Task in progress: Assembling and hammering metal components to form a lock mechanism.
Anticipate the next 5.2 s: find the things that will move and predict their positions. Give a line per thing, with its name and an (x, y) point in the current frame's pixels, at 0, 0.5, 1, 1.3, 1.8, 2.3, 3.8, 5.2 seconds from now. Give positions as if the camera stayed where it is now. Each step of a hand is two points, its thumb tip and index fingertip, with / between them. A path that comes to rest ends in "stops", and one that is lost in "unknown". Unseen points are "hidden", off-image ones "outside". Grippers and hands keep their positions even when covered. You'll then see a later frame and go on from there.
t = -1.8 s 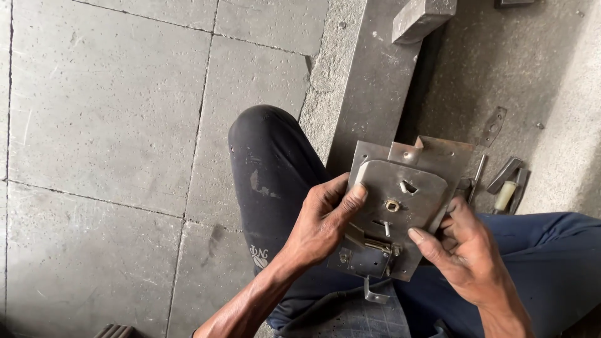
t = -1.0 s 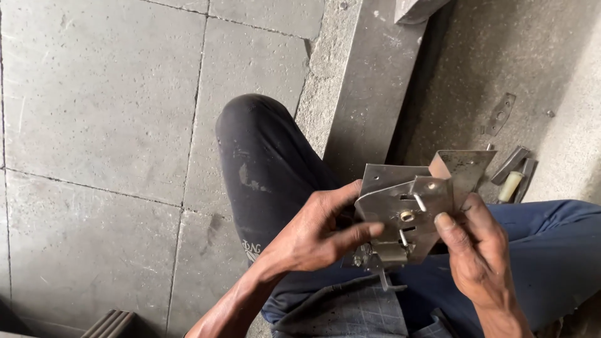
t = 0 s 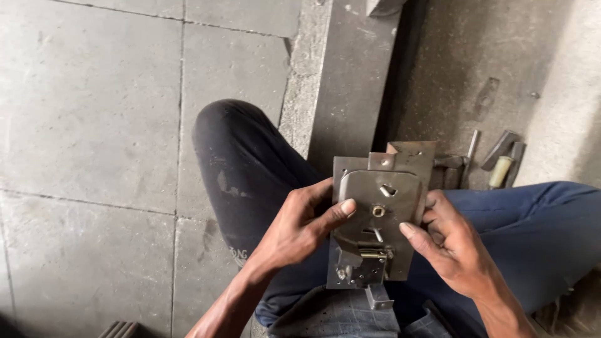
rusty rectangular lock base plate: (379, 216) (381, 156) (403, 121) (392, 120) (389, 118) (392, 124) (313, 243) (295, 228)
rounded steel cover plate with brass hub: (378, 210) (367, 162) hidden hidden hidden hidden (314, 170) (408, 123)
left hand: (354, 206)/(361, 187) (368, 174)/(362, 165) (387, 106)/(389, 96) (373, 104)/(371, 87) (371, 112)/(366, 97) (371, 119)/(367, 102) (236, 211)/(247, 215) (332, 163)/(343, 123)
right hand: (404, 228)/(406, 215) (372, 224)/(400, 193) (435, 134)/(420, 112) (425, 126)/(402, 119) (411, 133)/(409, 140) (416, 134)/(410, 137) (349, 195)/(319, 192) (424, 151)/(429, 121)

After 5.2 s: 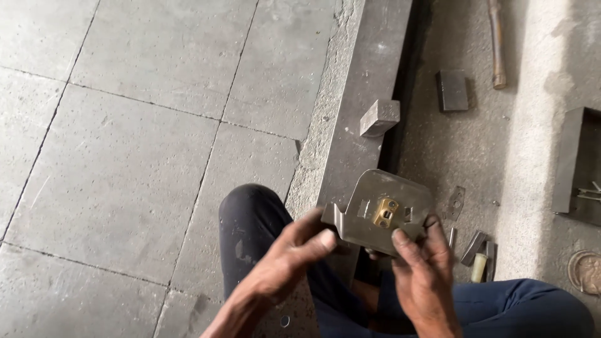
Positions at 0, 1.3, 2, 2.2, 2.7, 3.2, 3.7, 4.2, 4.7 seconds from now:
rounded steel cover plate with brass hub: (386, 213) (378, 100) (375, 92) (375, 92) (352, 78) (373, 133) (371, 152) (377, 180) (340, 175)
small hammer with worn grey-brown handle: hidden (481, 160) (435, 125) (439, 202) (404, 269) stops
left hand: (332, 236)/(340, 209) (363, 102)/(361, 105) (358, 106)/(361, 103) (362, 106)/(367, 102) (337, 78)/(349, 88) (348, 138)/(355, 162) (347, 169)/(354, 178) (362, 170)/(370, 157) (324, 168)/(325, 160)
right hand: (399, 235)/(402, 214) (455, 166)/(483, 154) (464, 156)/(464, 145) (417, 192)/(428, 167) (447, 228)/(457, 232) (393, 156)/(391, 146) (396, 172)/(390, 163) (403, 166)/(401, 161) (438, 231)/(442, 227)

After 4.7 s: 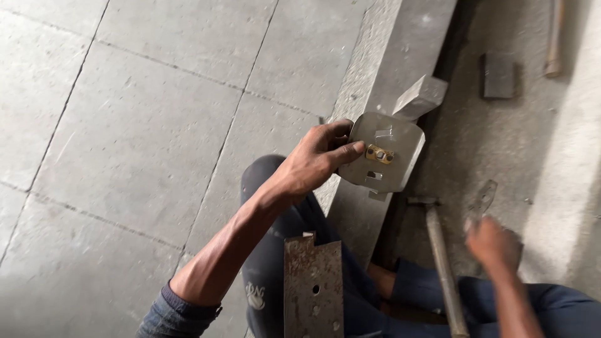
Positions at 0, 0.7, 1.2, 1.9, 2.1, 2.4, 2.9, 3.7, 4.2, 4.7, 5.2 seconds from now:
rusty rectangular lock base plate: (315, 291) (326, 307) (314, 288) (317, 286) (330, 296) (335, 284) (331, 271) (345, 273) (350, 274) (305, 310) (303, 309)
rounded steel cover plate with brass hub: (379, 154) (373, 232) (370, 249) (366, 272) hidden hidden hidden hidden hidden (325, 241) (379, 217)
left hand: (364, 144)/(363, 136) (304, 295)/(302, 303) (282, 262)/(273, 256) (271, 267)/(291, 240) (275, 281)/(306, 253) (291, 264)/(302, 238) (304, 252)/(310, 238) (310, 252)/(318, 242) (308, 246)/(304, 250) (252, 274)/(270, 264) (274, 274)/(251, 246)
right hand: (464, 226)/(469, 222) (397, 250)/(391, 239) (347, 279)/(336, 277) (363, 289)/(342, 269) (371, 289)/(343, 283) (365, 310)/(348, 266) (371, 275)/(361, 282) (388, 261)/(354, 246) (387, 253)/(349, 242) (349, 252)/(337, 247) (397, 236)/(400, 217)

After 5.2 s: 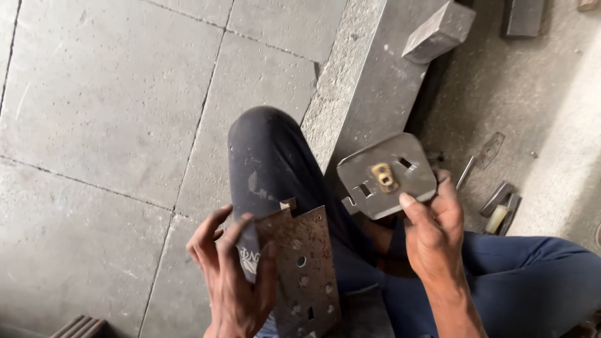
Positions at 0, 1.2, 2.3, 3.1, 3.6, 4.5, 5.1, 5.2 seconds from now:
rusty rectangular lock base plate: (300, 270) (304, 226) (304, 226) (304, 226) (275, 256) (285, 249) (322, 234) (322, 236)
rounded steel cover plate with brass hub: (385, 177) (488, 17) (492, 10) (503, 5) (440, 159) (352, 214) hidden hidden
small hammer with worn grey-brown handle: hidden (450, 199) (534, 149) (431, 211) stops
left hand: (269, 240)/(241, 212) (471, 3)/outside (459, 40)/(463, 30) (458, 14)/(459, 40) (261, 219)/(251, 212) (238, 231)/(258, 227) (281, 223)/(280, 199) (288, 217)/(285, 202)
right hand: (405, 197)/(408, 176) (441, 200)/(452, 190) (509, 194)/(536, 166) (476, 155)/(476, 131) (469, 168)/(459, 158) (372, 215)/(368, 202) (355, 206)/(335, 212) (360, 202)/(319, 200)

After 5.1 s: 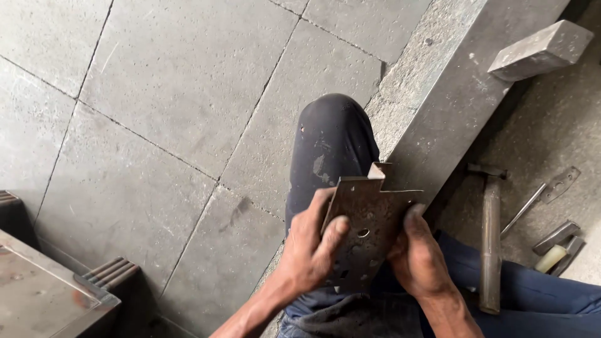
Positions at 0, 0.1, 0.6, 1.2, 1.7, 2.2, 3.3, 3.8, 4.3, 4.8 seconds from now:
rusty rectangular lock base plate: (364, 235) (364, 237) (373, 239) (394, 236) (398, 230) (396, 198) (414, 245) (404, 205) (423, 223) (433, 293)
rounded steel cover plate with brass hub: hidden hidden hidden hidden hidden (401, 190) (417, 231) (411, 194) (423, 232) (437, 278)
left hand: (344, 215)/(340, 192) (348, 211)/(341, 195) (364, 218)/(344, 193) (376, 210)/(379, 196) (382, 201)/(383, 195) (390, 193)/(391, 182) (392, 216)/(389, 224) (385, 198)/(387, 199) (373, 193)/(372, 192) (403, 269)/(413, 256)
right hand: (411, 214)/(385, 216) (419, 211)/(371, 201) (423, 210)/(391, 193) (433, 225)/(426, 254) (431, 232)/(415, 222) (437, 256)/(458, 237) (453, 248)/(448, 221) (425, 240)/(448, 220) (474, 272)/(471, 225) (452, 285)/(469, 253)

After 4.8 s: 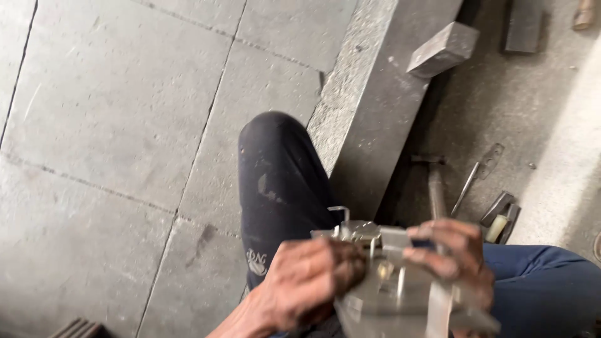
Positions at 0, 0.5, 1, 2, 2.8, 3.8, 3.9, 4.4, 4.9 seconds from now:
rusty rectangular lock base plate: (394, 286) (376, 291) (373, 286) (374, 284) (419, 212) (409, 293) (407, 293) (414, 295) (412, 240)
rounded steel cover plate with brass hub: (385, 274) (376, 285) (372, 274) (374, 270) hidden (443, 319) (438, 319) (428, 319) hidden
left hand: (350, 273)/(356, 259) (353, 311)/(361, 282) (357, 307)/(359, 273) (361, 299)/(361, 270) (415, 199)/(417, 177) (414, 312)/(427, 314) (411, 316)/(417, 311) (417, 317)/(419, 315) (402, 228)/(408, 215)
right hand: (404, 276)/(413, 243) (398, 276)/(404, 260) (398, 271)/(404, 255) (392, 278)/(401, 254) (452, 241)/(441, 219) outside/(476, 327) (473, 331)/(472, 327) (462, 326)/(461, 321) (436, 265)/(428, 242)

